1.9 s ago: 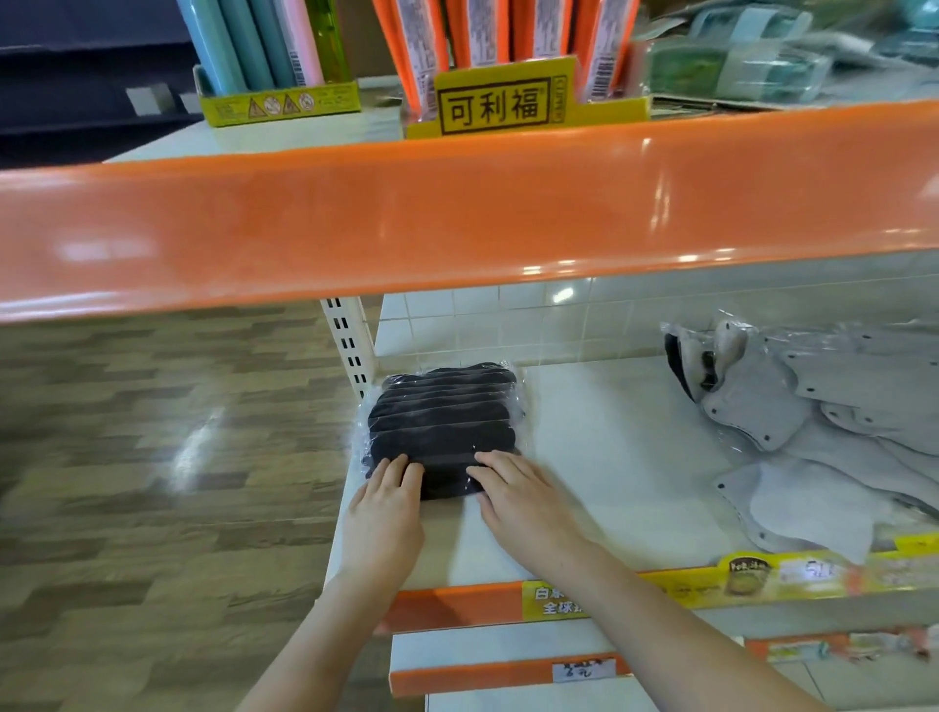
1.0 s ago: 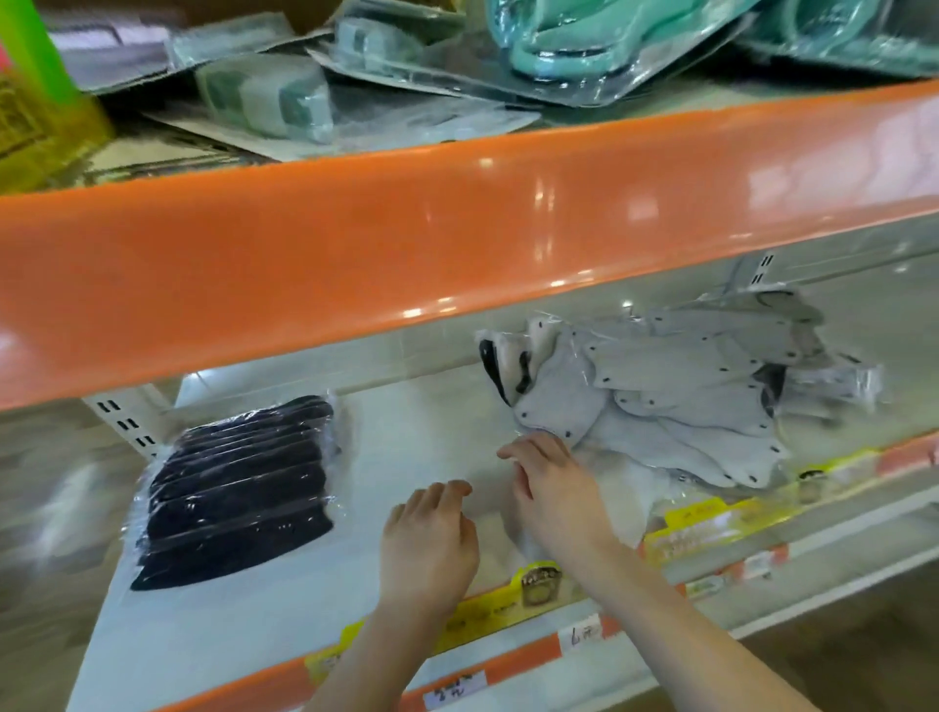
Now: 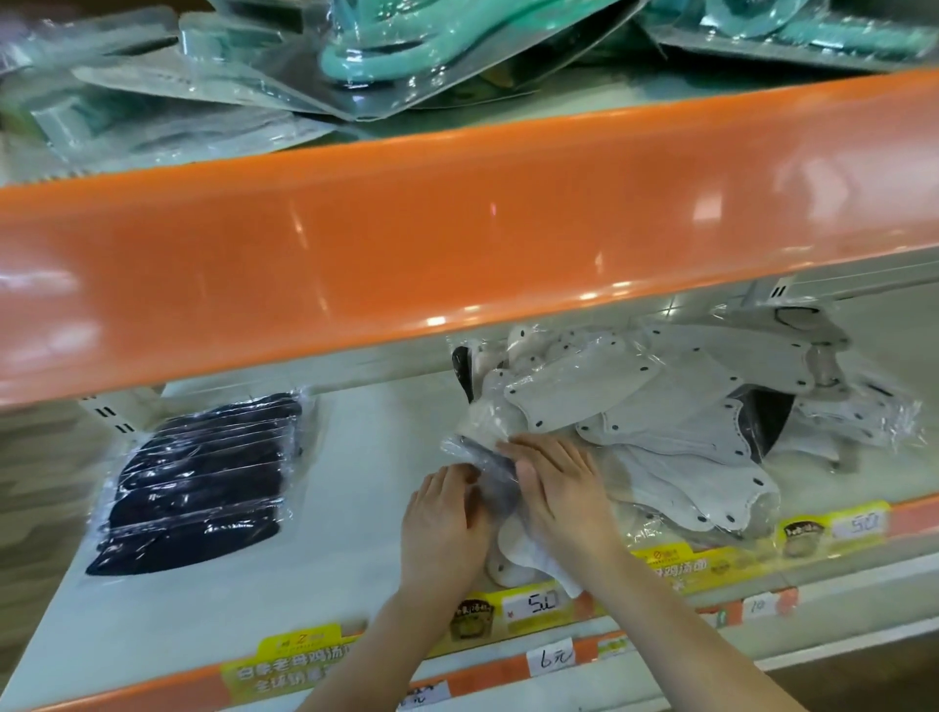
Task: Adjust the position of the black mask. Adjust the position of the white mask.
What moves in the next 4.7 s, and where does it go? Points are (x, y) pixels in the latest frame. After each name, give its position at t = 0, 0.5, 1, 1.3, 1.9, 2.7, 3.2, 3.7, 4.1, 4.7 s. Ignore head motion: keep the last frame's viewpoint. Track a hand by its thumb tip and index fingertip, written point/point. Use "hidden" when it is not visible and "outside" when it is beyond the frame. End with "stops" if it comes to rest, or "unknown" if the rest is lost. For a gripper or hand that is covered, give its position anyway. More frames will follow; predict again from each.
black mask in clear wrapper: (491, 467) (475, 447) (332, 495) (246, 541) (198, 533) (200, 527) (189, 538) stops
left hand: (480, 496)/(479, 492) (431, 454)/(393, 422) (285, 498)/(272, 457) (194, 514)/(212, 485) (138, 569)/(178, 540) (179, 531)/(181, 492) (214, 529)/(236, 513) (385, 506)/(404, 479) (473, 495)/(488, 467) (490, 453)/(491, 452)
right hand: (523, 450)/(502, 443) (550, 415)/(530, 421) (365, 552)/(377, 484) (332, 513)/(313, 505) (272, 558)/(238, 523) (242, 553)/(242, 522) (271, 516)/(274, 505) (506, 490)/(503, 461) (535, 494)/(553, 453) (586, 416)/(573, 399)

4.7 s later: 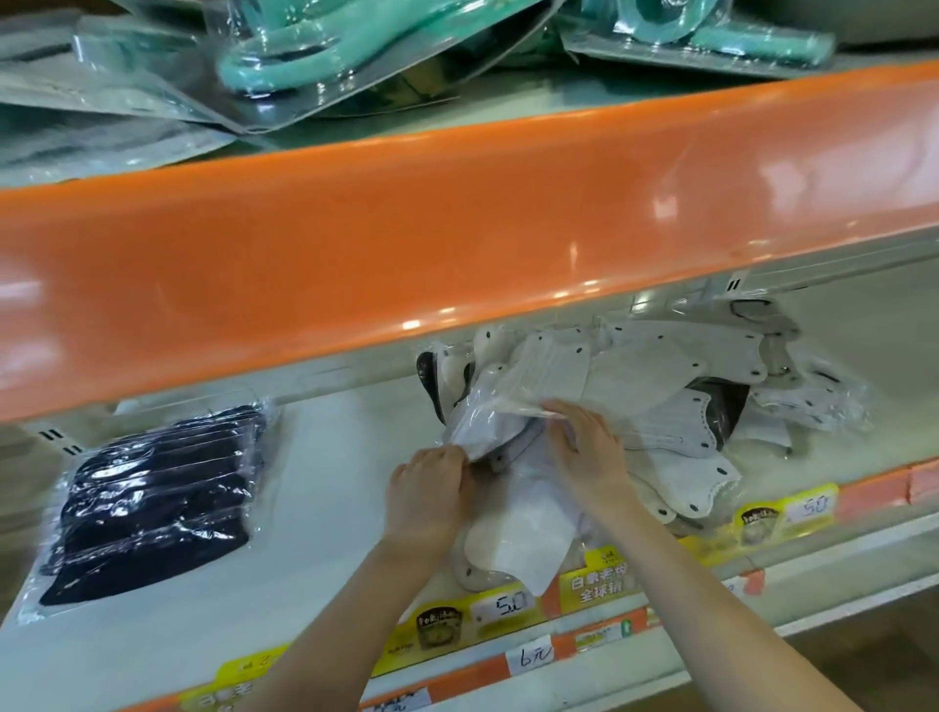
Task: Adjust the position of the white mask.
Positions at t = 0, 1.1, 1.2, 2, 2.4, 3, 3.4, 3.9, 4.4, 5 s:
black mask in clear wrapper: (506, 448) (395, 489) (365, 486) (154, 525) (175, 564) (171, 559) (127, 580) stops
left hand: (457, 457)/(458, 455) (338, 451)/(355, 457) (300, 455)/(318, 456) (21, 548)/outside (129, 628)/(142, 591) (133, 572)/(144, 529) (202, 575)/(219, 577) (396, 527)/(419, 510) (518, 511)/(532, 501) (527, 494)/(526, 444)
right hand: (550, 415)/(538, 399) (407, 484)/(412, 480) (398, 471)/(395, 445) (224, 530)/(196, 520) (181, 582)/(186, 573) (151, 593)/(176, 552) (228, 546)/(224, 536) (450, 473)/(444, 460) (547, 497)/(585, 443) (583, 458)/(594, 441)

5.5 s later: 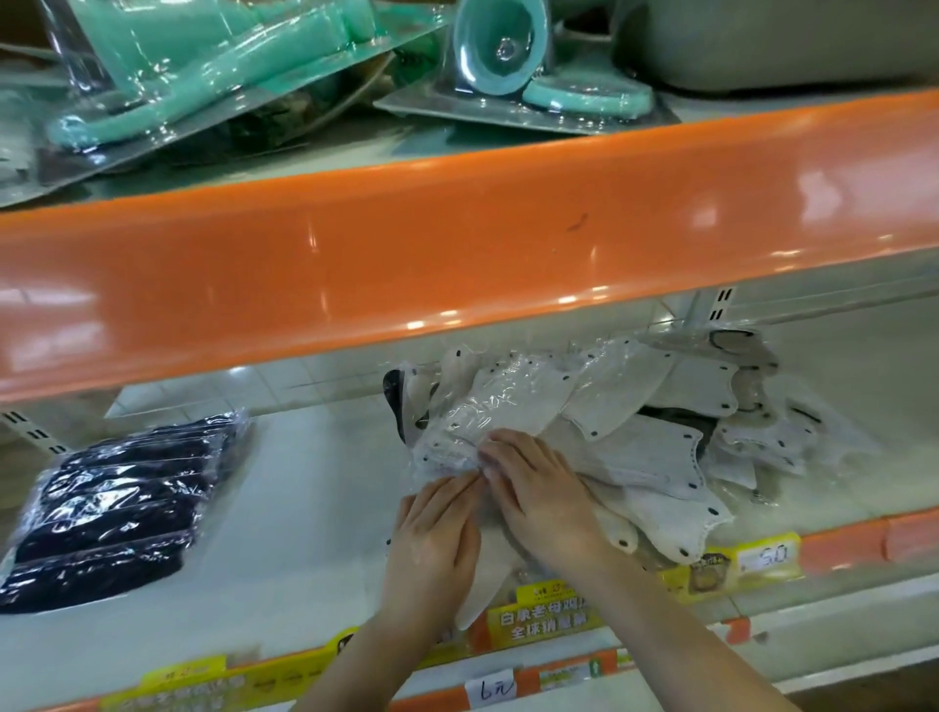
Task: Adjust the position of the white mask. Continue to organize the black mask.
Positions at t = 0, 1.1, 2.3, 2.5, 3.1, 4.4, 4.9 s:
black mask in clear wrapper: hidden (492, 425) (218, 538) (151, 525) (88, 587) (87, 571) (87, 571)
left hand: (467, 513)/(481, 482) (420, 464)/(397, 413) (135, 531)/(143, 504) (89, 562)/(112, 538) outside/(19, 605) (225, 559)/(259, 547) (393, 548)/(414, 541)
right hand: (485, 462)/(482, 453) (488, 464)/(481, 459) (299, 530)/(289, 527) (227, 513)/(221, 512) (147, 608)/(121, 595) (276, 549)/(280, 527) (468, 517)/(472, 497)

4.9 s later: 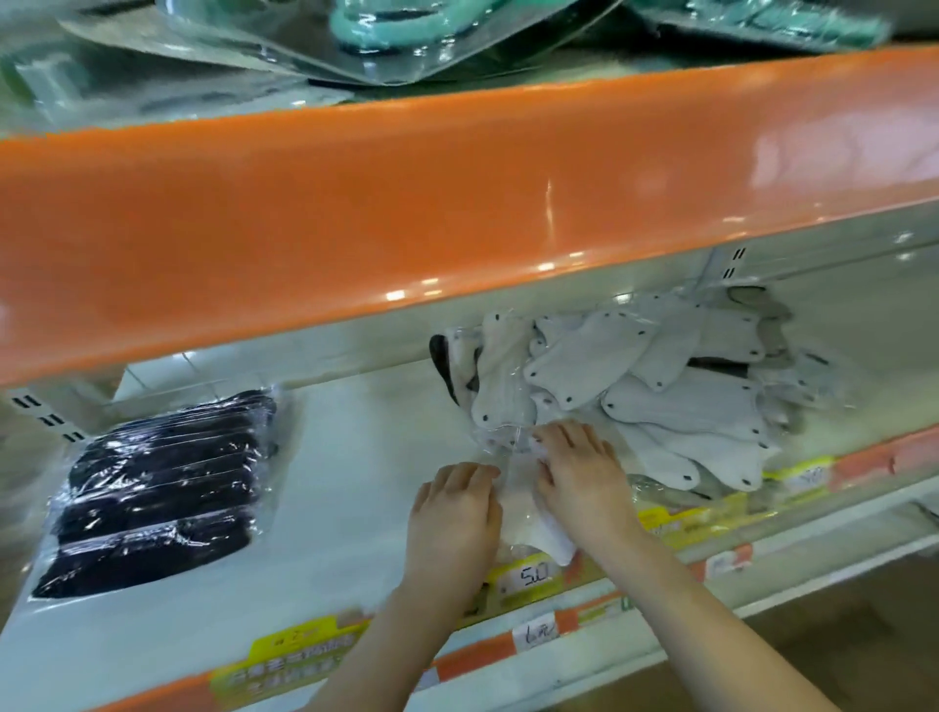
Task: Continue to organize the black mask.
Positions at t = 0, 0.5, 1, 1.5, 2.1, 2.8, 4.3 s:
black mask in clear wrapper: hidden hidden hidden hidden hidden (575, 432) (414, 462)
white mask in clear wrapper: hidden hidden hidden (539, 426) (536, 398) stops
left hand: (485, 499)/(494, 493) (522, 482)/(517, 471) (524, 476)/(523, 452) (503, 453)/(496, 457) (527, 433)/(531, 422) (538, 460)/(522, 426) (409, 462)/(410, 458)
right hand: (542, 467)/(541, 449) (574, 434)/(588, 416) (581, 436)/(575, 437) (598, 434)/(584, 411) (588, 445)/(595, 414) (591, 425)/(592, 432) (504, 501)/(487, 453)

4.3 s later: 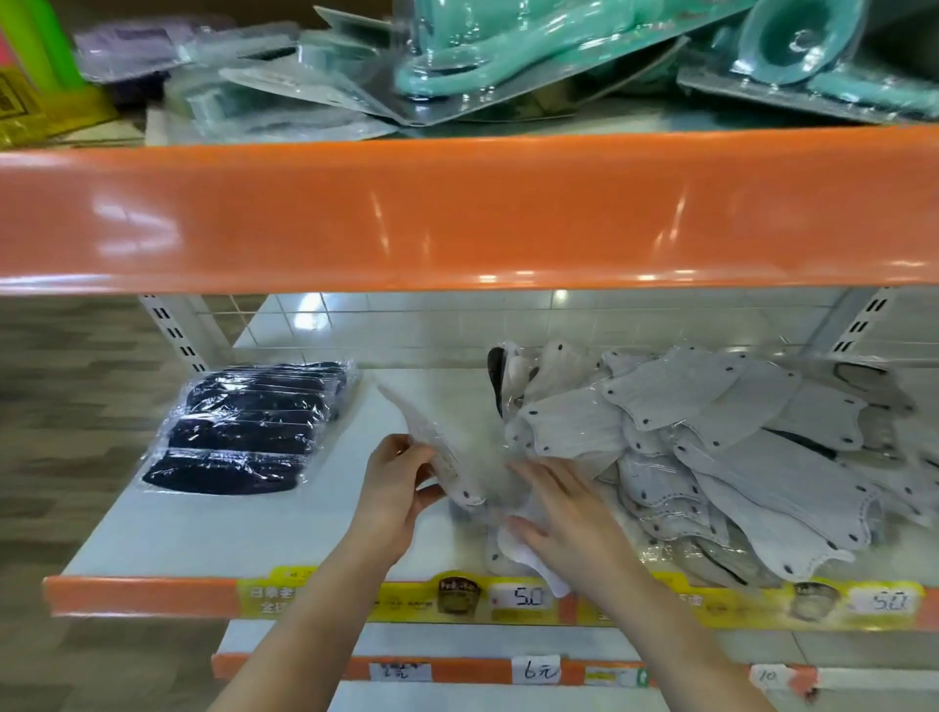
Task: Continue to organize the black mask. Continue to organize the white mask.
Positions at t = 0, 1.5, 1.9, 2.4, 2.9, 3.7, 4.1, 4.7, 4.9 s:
black mask in clear wrapper: (437, 455) (247, 467) (245, 467) (240, 464) (225, 474) stops
white mask in clear wrapper: (575, 421) (575, 421) (575, 421) (575, 421) (575, 421) (575, 421) (575, 421) (584, 393) (588, 398)
left hand: (433, 454)/(434, 450) (188, 516)/(227, 485) (201, 488)/(240, 477) (197, 491)/(233, 451) (301, 492)/(333, 478) (513, 490)/(523, 468) (540, 485)/(537, 449) (539, 486)/(541, 451) (530, 481)/(541, 456)
right hand: (513, 516)/(508, 467) (283, 523)/(278, 455) (257, 523)/(267, 499) (251, 506)/(259, 475) (336, 514)/(338, 489) (561, 529)/(573, 487) (594, 522)/(596, 486) (650, 443)/(641, 449) (660, 432)/(645, 456)

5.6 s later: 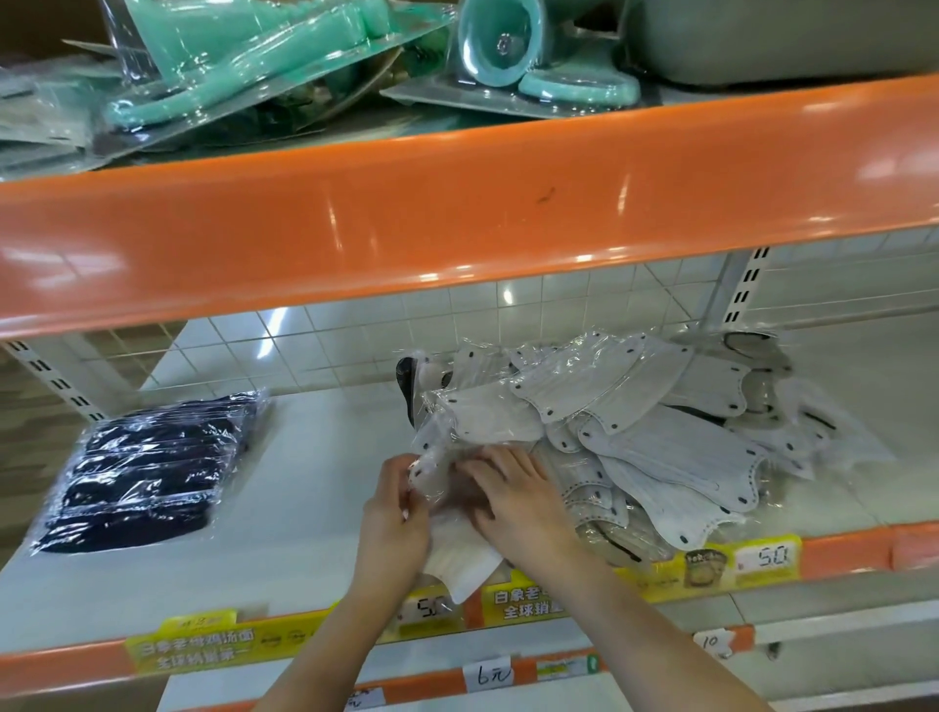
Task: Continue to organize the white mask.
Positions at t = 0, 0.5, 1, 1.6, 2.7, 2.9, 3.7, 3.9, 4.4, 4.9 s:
black mask in clear wrapper: (472, 473) (489, 440) (426, 462) (299, 469) (146, 518) (137, 518) (141, 516) (145, 522) (114, 532) (114, 532)
left hand: (419, 497)/(428, 461) (434, 473)/(440, 443) (367, 496)/(360, 491) (218, 500)/(218, 494) (96, 555)/(115, 510) (100, 561)/(113, 518) (125, 538)/(135, 496) (132, 530)/(143, 495) (155, 526)/(177, 521) (292, 489)/(312, 482)
right hand: (467, 511)/(463, 469) (492, 455)/(493, 479) (429, 446)/(428, 440) (306, 462)/(302, 458) (195, 548)/(171, 525) (166, 529)/(154, 508) (149, 533)/(165, 527) (138, 538)/(166, 531) (168, 502)/(166, 500) (355, 487)/(356, 483)

